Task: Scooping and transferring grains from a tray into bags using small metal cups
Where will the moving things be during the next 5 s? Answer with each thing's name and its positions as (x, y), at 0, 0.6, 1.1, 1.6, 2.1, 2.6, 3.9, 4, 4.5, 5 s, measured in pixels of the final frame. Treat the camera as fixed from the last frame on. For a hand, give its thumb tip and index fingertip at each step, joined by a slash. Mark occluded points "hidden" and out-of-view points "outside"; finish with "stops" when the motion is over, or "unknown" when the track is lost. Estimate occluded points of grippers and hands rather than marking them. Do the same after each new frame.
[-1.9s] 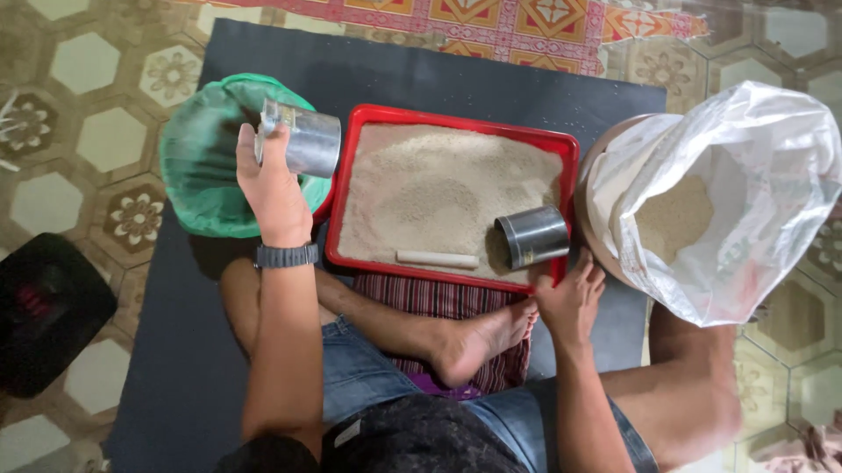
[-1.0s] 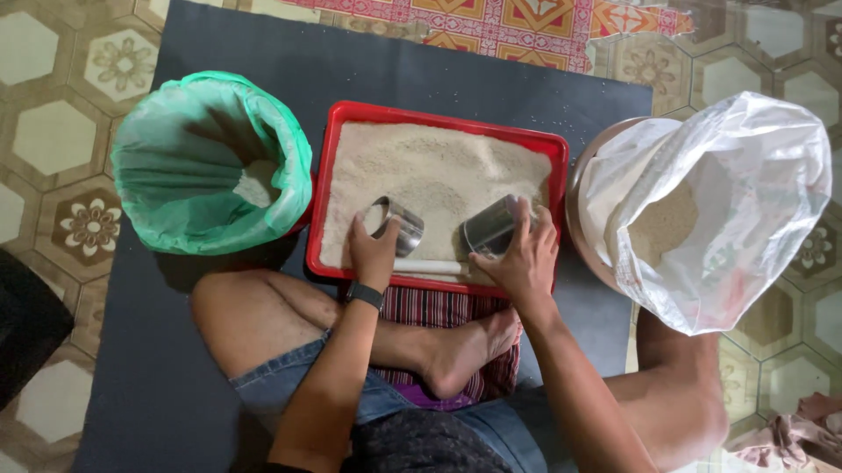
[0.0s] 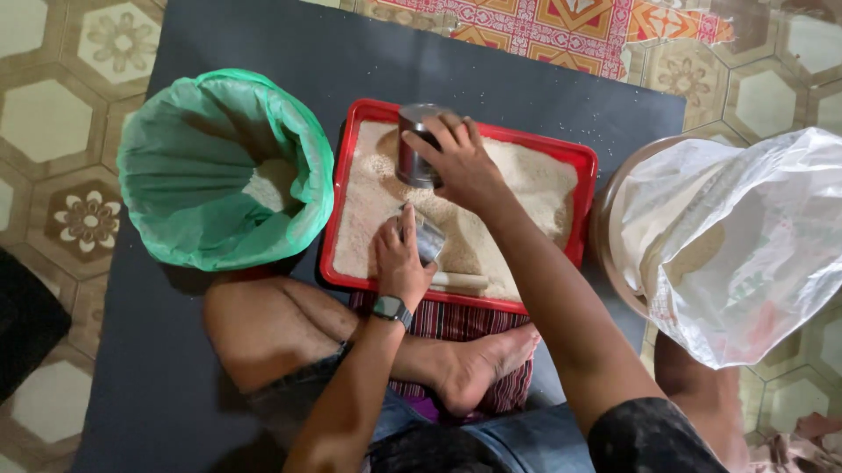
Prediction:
small shiny metal cup: (420, 236) (438, 230) (388, 243) (437, 214) (448, 220) (457, 215) (464, 207) stops
larger dark metal cup: (421, 145) (491, 212) (541, 194) (486, 215) (538, 209) (540, 210) (533, 186) (535, 185) (543, 184) (544, 182)
left hand: (431, 265)/(410, 206) (459, 247)/(412, 207) (414, 263)/(362, 215) (467, 230)/(407, 197) (473, 246)/(436, 214) (460, 244)/(460, 235) (465, 287)/(469, 234) stops
right hand: (445, 189)/(408, 134) (480, 241)/(517, 191) (513, 226)/(555, 178) (464, 238)/(511, 203) (547, 224)/(568, 218) (539, 230)/(588, 200) (509, 228)/(567, 168) (509, 229)/(568, 167) (516, 232)/(577, 163) (516, 232)/(578, 162)

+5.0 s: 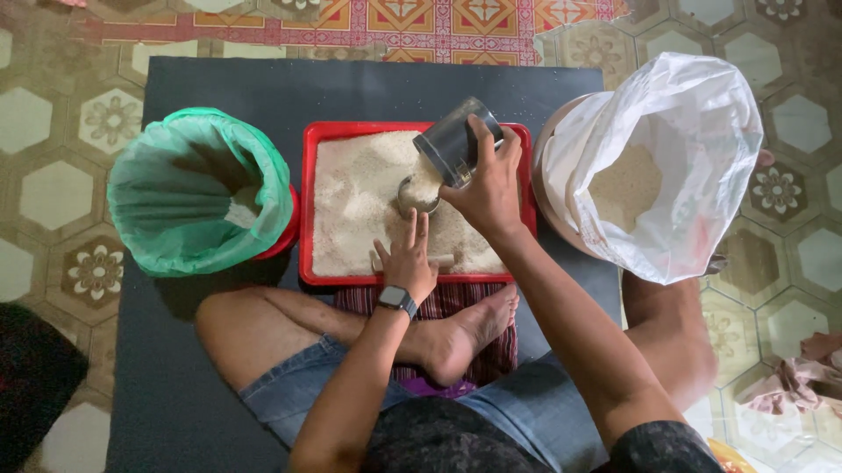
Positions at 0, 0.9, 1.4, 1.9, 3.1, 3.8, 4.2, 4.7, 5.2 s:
larger dark metal cup: (459, 142) (454, 139) (456, 140) (498, 216) (494, 231) stops
pale leveling stick: (418, 261) (418, 261) (418, 261) (416, 254) (422, 176) (419, 158) (420, 197) (420, 261) (419, 255)
left hand: (433, 262)/(423, 213) (432, 262)/(424, 213) (430, 260)/(424, 212) (422, 257)/(412, 251) (408, 188)/(417, 170) (405, 172)/(413, 152) (404, 207)/(415, 189) (418, 263)/(418, 241) (432, 214)/(399, 170)
right hand: (449, 189)/(474, 113) (449, 191)/(466, 114) (455, 192)/(465, 124) (482, 257)/(507, 201) (470, 267)/(510, 216) stops

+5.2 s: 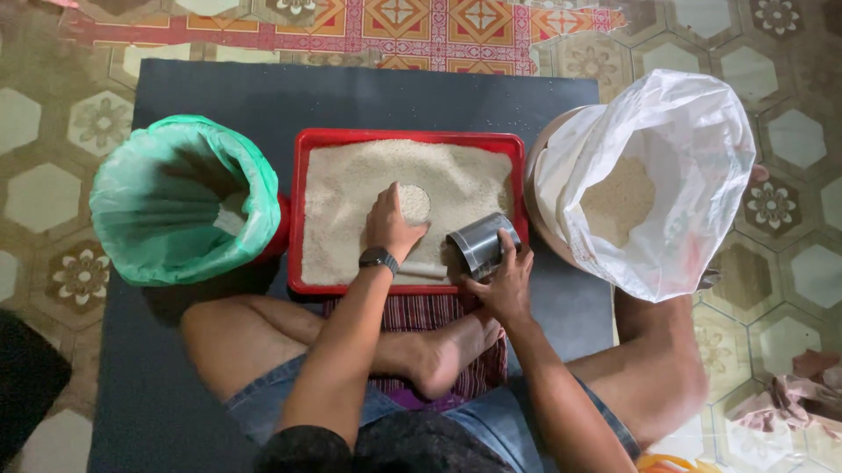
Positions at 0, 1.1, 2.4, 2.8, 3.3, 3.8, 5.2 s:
small shiny metal cup: (410, 206) (218, 179) (214, 182) (228, 180) (345, 210) (366, 231) (369, 241)
larger dark metal cup: (484, 244) (486, 249) (493, 243) (494, 242) (505, 226) (485, 227) (433, 224)
left hand: (428, 226)/(395, 181) (190, 154)/(151, 162) (160, 177)/(184, 164) (197, 174)/(172, 166) (344, 191)/(314, 187) (381, 233)/(338, 213) (392, 253)/(338, 221)
right hand: (462, 281)/(502, 232) (463, 280)/(506, 233) (473, 277)/(512, 229) (473, 275)/(514, 228) (476, 260)/(521, 219) (456, 255)/(496, 212) (416, 255)/(445, 207)

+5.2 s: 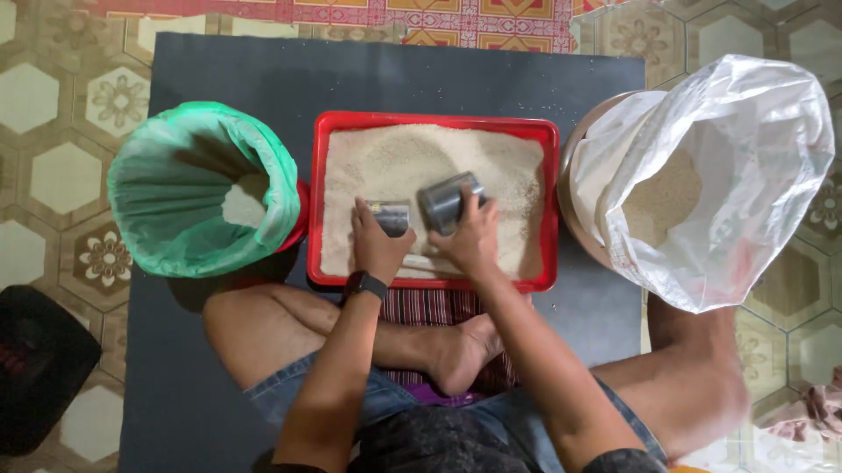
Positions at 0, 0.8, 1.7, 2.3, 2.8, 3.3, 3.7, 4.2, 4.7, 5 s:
small shiny metal cup: (387, 218) (426, 194) (447, 204) stops
larger dark metal cup: (453, 202) (497, 189) (500, 175) (500, 164) (501, 162) (496, 161) (495, 158) (490, 162) (517, 196) (517, 231)
pale leveling stick: (421, 263) (421, 263) (421, 263) (421, 263) (421, 263) (421, 263) (421, 263) (421, 263) (443, 272) (458, 182)
left hand: (410, 231)/(356, 196) (430, 209)/(428, 191) (444, 261)/(450, 224) (446, 259)/(453, 220) (445, 260)/(453, 222) (445, 260)/(453, 221) (445, 261)/(453, 222) (444, 258)/(453, 219) (448, 254)/(444, 250) (439, 184)/(442, 165)
right hand: (434, 234)/(466, 184) (505, 209)/(534, 189) (479, 216)/(527, 157) (481, 209)/(524, 147) (482, 208)/(525, 144) (479, 209)/(518, 142) (477, 209)/(516, 141) (475, 213)/(508, 146) (502, 242)/(534, 192) (501, 270)/(538, 216)

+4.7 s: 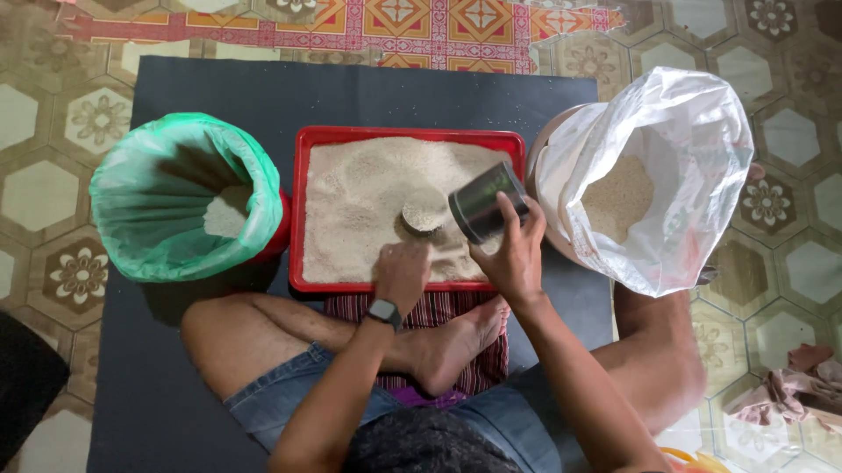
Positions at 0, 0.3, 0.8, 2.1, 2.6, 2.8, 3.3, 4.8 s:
larger dark metal cup: (488, 202) (491, 236) (490, 241) stops
pale leveling stick: (416, 269) (419, 183) (423, 212) (409, 267) (401, 276) stops
left hand: (424, 262)/(421, 258) (413, 193)/(415, 175) (415, 217)/(420, 204) (415, 287)/(418, 266) (442, 339)/(434, 342) (445, 343)/(434, 352) (454, 354)/(440, 358) (443, 336)/(439, 339)
right hand: (474, 245)/(501, 194) (476, 273)/(507, 218) (475, 271)/(510, 224) (441, 308)/(454, 300) (448, 335)/(467, 337) (454, 349)/(472, 348) (462, 352)/(480, 348) (465, 339)/(477, 342)

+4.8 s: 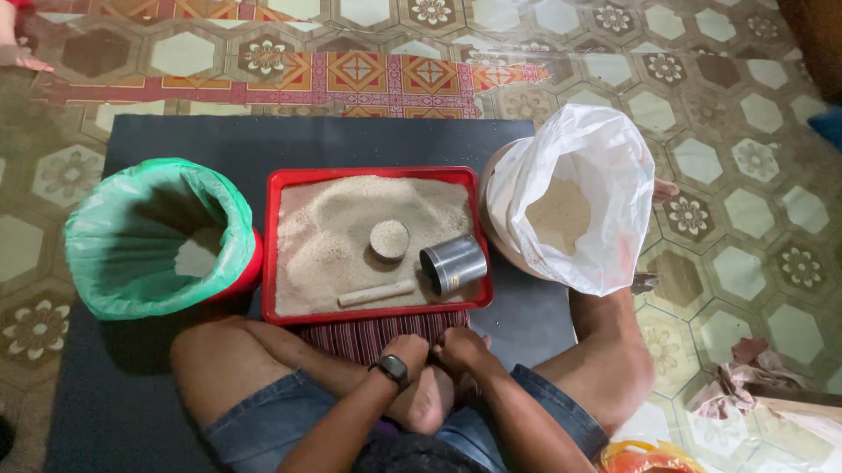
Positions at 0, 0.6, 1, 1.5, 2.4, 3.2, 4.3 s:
small shiny metal cup: (388, 242) (388, 242) (388, 242) (380, 237) (224, 188) (179, 204) (190, 213)
left hand: (417, 352)/(413, 356) (333, 277)/(338, 263) (302, 252)/(282, 225) (399, 255)/(365, 215) (233, 178)/(144, 165) (134, 183)/(136, 195) (184, 192)/(120, 196)

